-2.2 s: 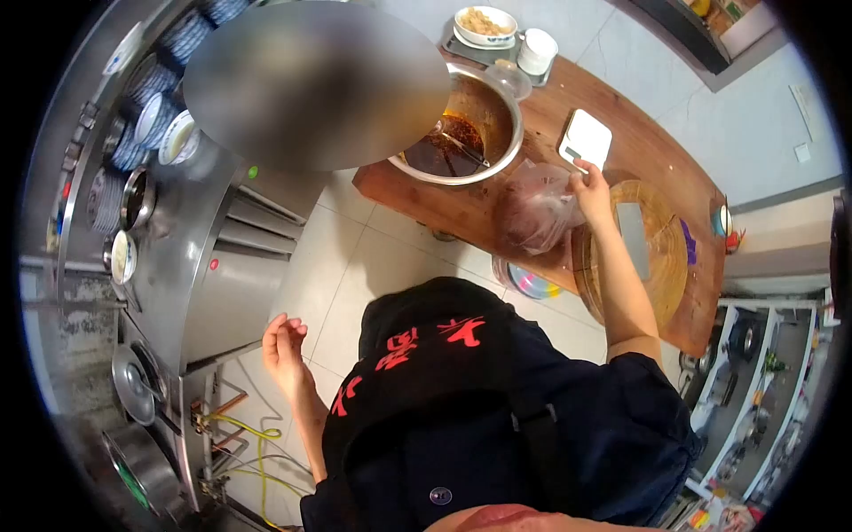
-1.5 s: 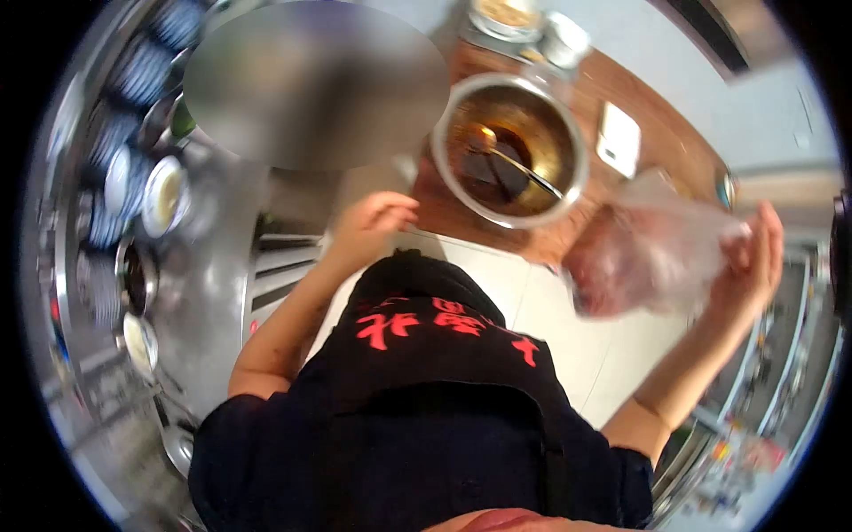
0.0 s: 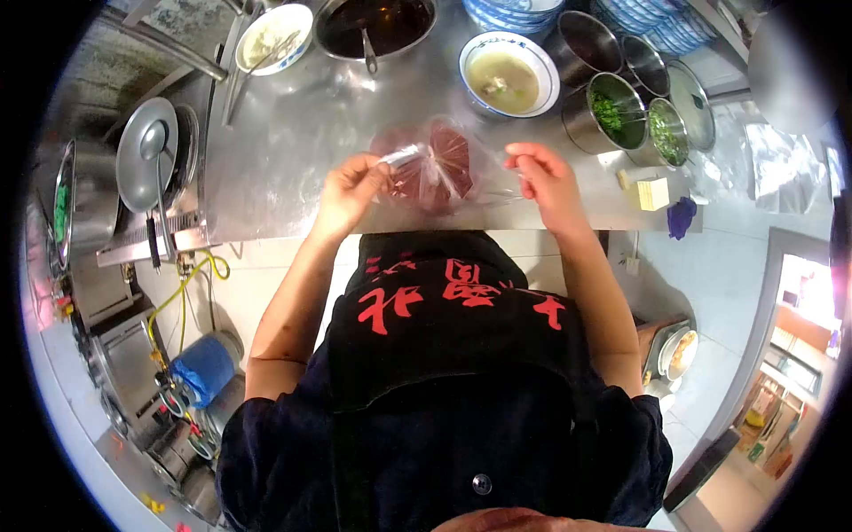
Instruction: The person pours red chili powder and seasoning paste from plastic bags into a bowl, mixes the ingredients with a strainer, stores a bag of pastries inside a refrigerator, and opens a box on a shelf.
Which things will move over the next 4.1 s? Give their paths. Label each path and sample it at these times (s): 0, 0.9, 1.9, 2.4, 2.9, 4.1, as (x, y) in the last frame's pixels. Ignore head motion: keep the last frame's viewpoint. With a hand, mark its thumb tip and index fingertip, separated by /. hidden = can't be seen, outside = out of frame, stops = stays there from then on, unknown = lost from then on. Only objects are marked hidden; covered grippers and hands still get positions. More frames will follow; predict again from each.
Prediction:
clear outer plastic bag: (437, 165) (408, 171) (441, 160) (433, 165) (422, 166) (415, 183)
left hand: (380, 168)/(387, 174) (341, 183)/(339, 156) (417, 157)/(420, 151) (440, 174)/(443, 170) (426, 169)/(431, 151) (366, 151)/(366, 160)
right hand: (519, 160)/(508, 149) (452, 186)/(464, 182) (467, 152)/(468, 153) (451, 159)/(453, 156) (488, 168)/(492, 166) (473, 175)/(471, 154)

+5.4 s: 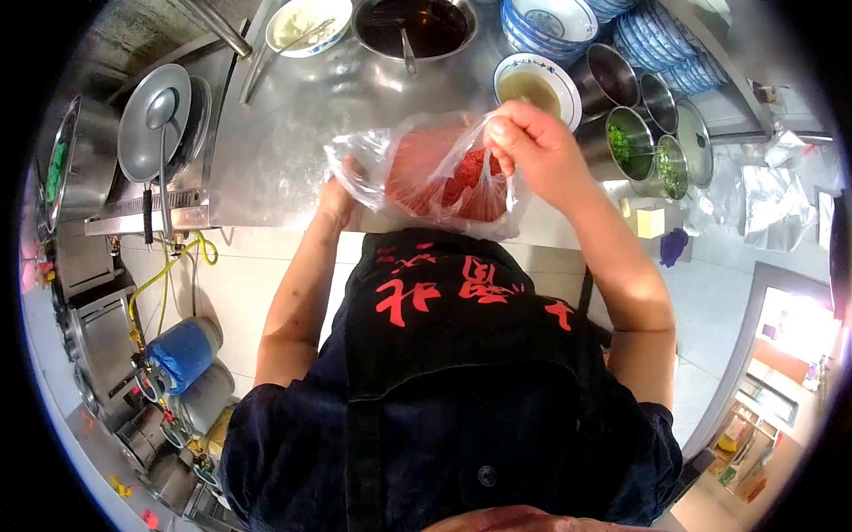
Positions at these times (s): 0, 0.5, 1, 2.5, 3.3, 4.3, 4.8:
clear plastic bag of red chili powder: (447, 173) (416, 157) (475, 95) (621, 531) outside (609, 508) (623, 508)
clear outer plastic bag: (399, 176) (388, 196) (440, 189) outside hidden hidden hidden
small metal strainer with black handle: hidden hidden hidden outside (590, 450) (602, 471) hidden
left hand: (354, 158)/(360, 157) (431, 172)/(432, 157) (382, 184)/(374, 187) (587, 413)/(583, 410) (556, 451)/(557, 450) (578, 434)/(585, 435) (610, 476)/(613, 472)
right hand: (493, 122)/(490, 145) (517, 59)/(499, 83) (725, 2)/outside (640, 530)/(637, 524) outside outside (627, 529)/(630, 523)

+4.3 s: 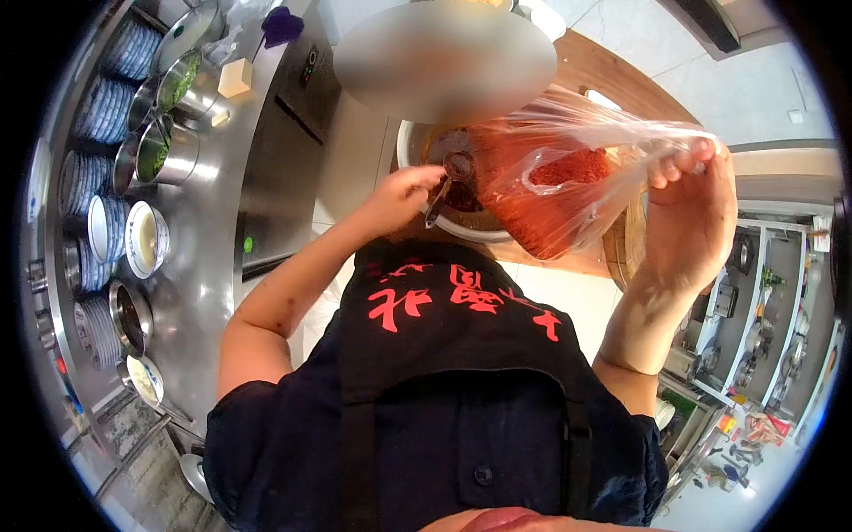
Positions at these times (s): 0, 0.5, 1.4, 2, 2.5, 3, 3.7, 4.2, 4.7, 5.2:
clear plastic bag of red chili powder: (559, 176) (514, 161) (472, 171) (469, 171) (470, 175) (494, 175) (519, 140) (520, 141) (542, 138) (534, 142)
small metal strainer with black handle: (446, 188) hidden hidden hidden hidden hidden (456, 206) stops
left hand: (431, 193)/(443, 176) (503, 144)/(518, 125) (434, 153)/(453, 155) (442, 142)/(460, 139) (460, 133)/(475, 133) (480, 123)/(493, 125) (494, 86)/(515, 97) (507, 84)/(520, 84) (517, 76)/(518, 78) (541, 76)/(543, 87)
right hand: (727, 166)/(705, 148) (665, 125)/(639, 111) (547, 123)/(538, 128) (509, 134)/(510, 137) (501, 158)/(497, 154) (552, 152)/(548, 141) (525, 202)/(529, 195) (549, 151)/(557, 143) (601, 125)/(600, 115) (567, 118)/(574, 102)

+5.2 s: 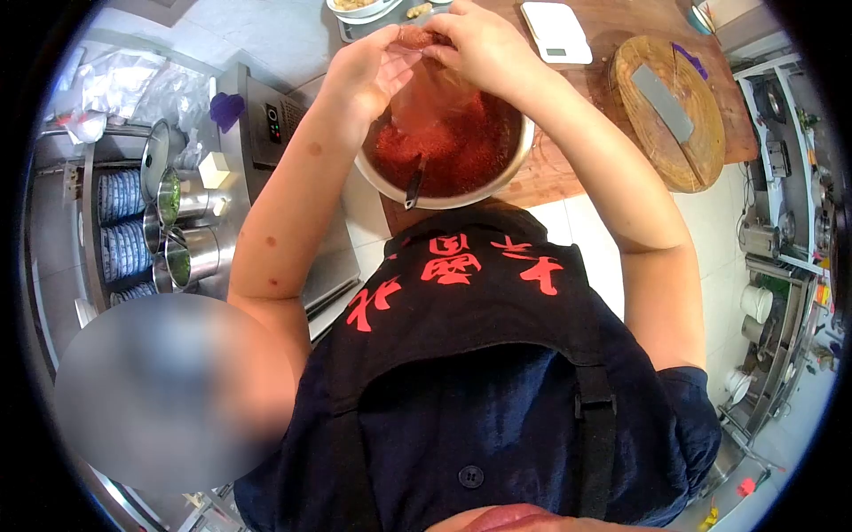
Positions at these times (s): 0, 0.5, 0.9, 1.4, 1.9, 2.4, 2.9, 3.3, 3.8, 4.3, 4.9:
clear plastic bag of red chili powder: (429, 86) (428, 70) (432, 65) (444, 54) (454, 50) (449, 59) (453, 79) (443, 79) (427, 85) (429, 83) (418, 73)
left hand: (395, 25)/(410, 32) (377, 65)/(365, 38) (395, 50)/(399, 35) (378, 39)/(376, 36) (398, 29)/(390, 24) (398, 37)/(376, 12) (446, 54)/(434, 36) (417, 40)/(421, 37) (404, 45)/(410, 39) (371, 68)/(371, 60) (333, 74)/(348, 75)
right hand: (433, 44)/(432, 25) (439, 20)/(429, 5) (435, 15)/(423, 4) (502, 23)/(496, 14) (519, 29)/(511, 18) (497, 8)/(487, 9) (449, 24)/(444, 27) (490, 62)/(487, 45) (455, 70)/(453, 61) (494, 43)/(495, 43) (510, 21)/(514, 29)

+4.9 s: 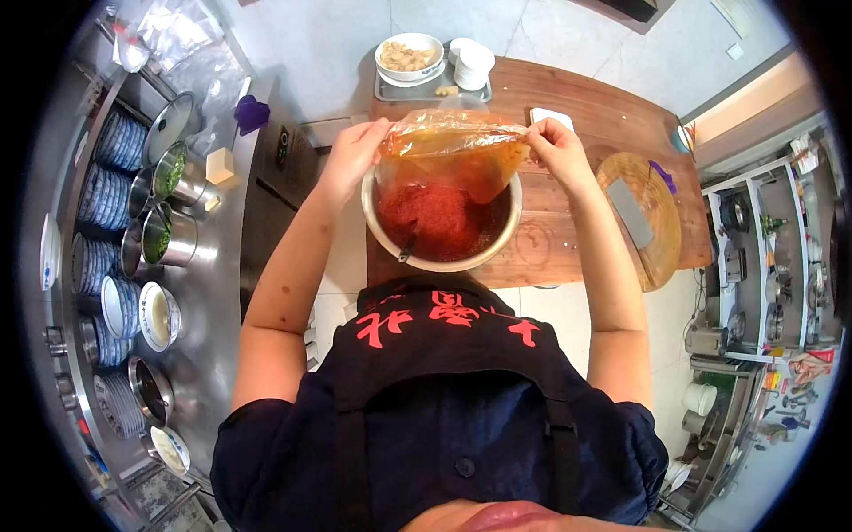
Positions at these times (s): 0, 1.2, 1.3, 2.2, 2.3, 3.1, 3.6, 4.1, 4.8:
clear plastic bag of red chili powder: (453, 153) (442, 153) (443, 152) (458, 164) (461, 161) (470, 191) (463, 168) (477, 155) (447, 191)
left hand: (389, 129)/(396, 133) (381, 128)/(387, 125) (380, 128)/(386, 128) (403, 126)/(406, 120) (403, 127)/(407, 121) (460, 142)/(466, 136) (418, 150)/(425, 136) (396, 160)/(406, 148) (425, 187)/(469, 202)
right hand: (531, 132)/(531, 139) (522, 133)/(519, 133) (519, 142)/(521, 143) (530, 143)/(530, 145) (533, 150)/(535, 150) (481, 168)/(483, 154) (483, 143)/(482, 146) (507, 121)/(501, 129) (470, 243)/(463, 231)

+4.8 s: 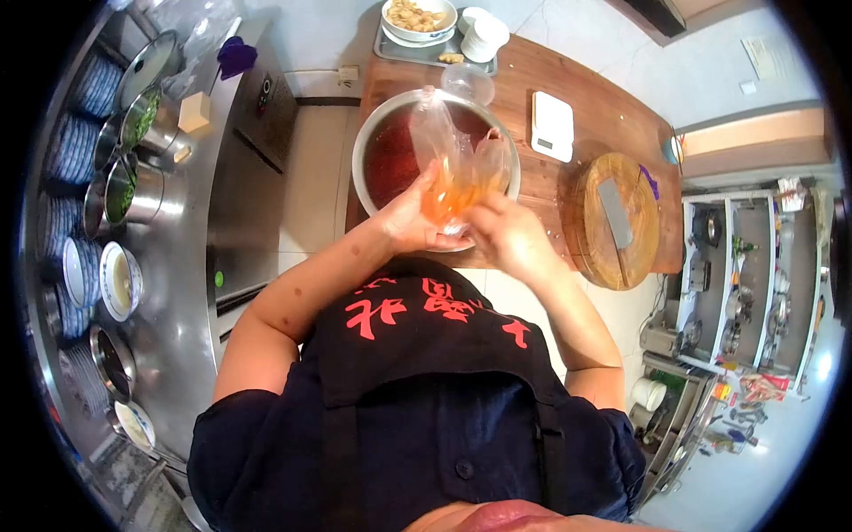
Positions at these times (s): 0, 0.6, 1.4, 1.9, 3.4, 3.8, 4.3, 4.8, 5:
clear plastic bag of red chili powder: (459, 170) (444, 180) (492, 180) (467, 186) (441, 144) (431, 153) (471, 189) (473, 167) (523, 192)
left hand: (436, 163)/(478, 185) (436, 200)/(449, 192) (468, 224)/(474, 223) (472, 191)/(477, 202) (456, 193)/(458, 165) (446, 198)/(443, 162) (453, 235)/(459, 217) (443, 226)/(451, 216) (486, 246)/(497, 244)
right hand: (478, 230)/(473, 217) (463, 196)/(473, 192) (518, 203)/(519, 193) (497, 222)/(495, 199) (445, 195)/(449, 171) (441, 179)/(436, 178) (491, 196)/(490, 196) (486, 189)/(478, 193) (522, 210)/(512, 205)

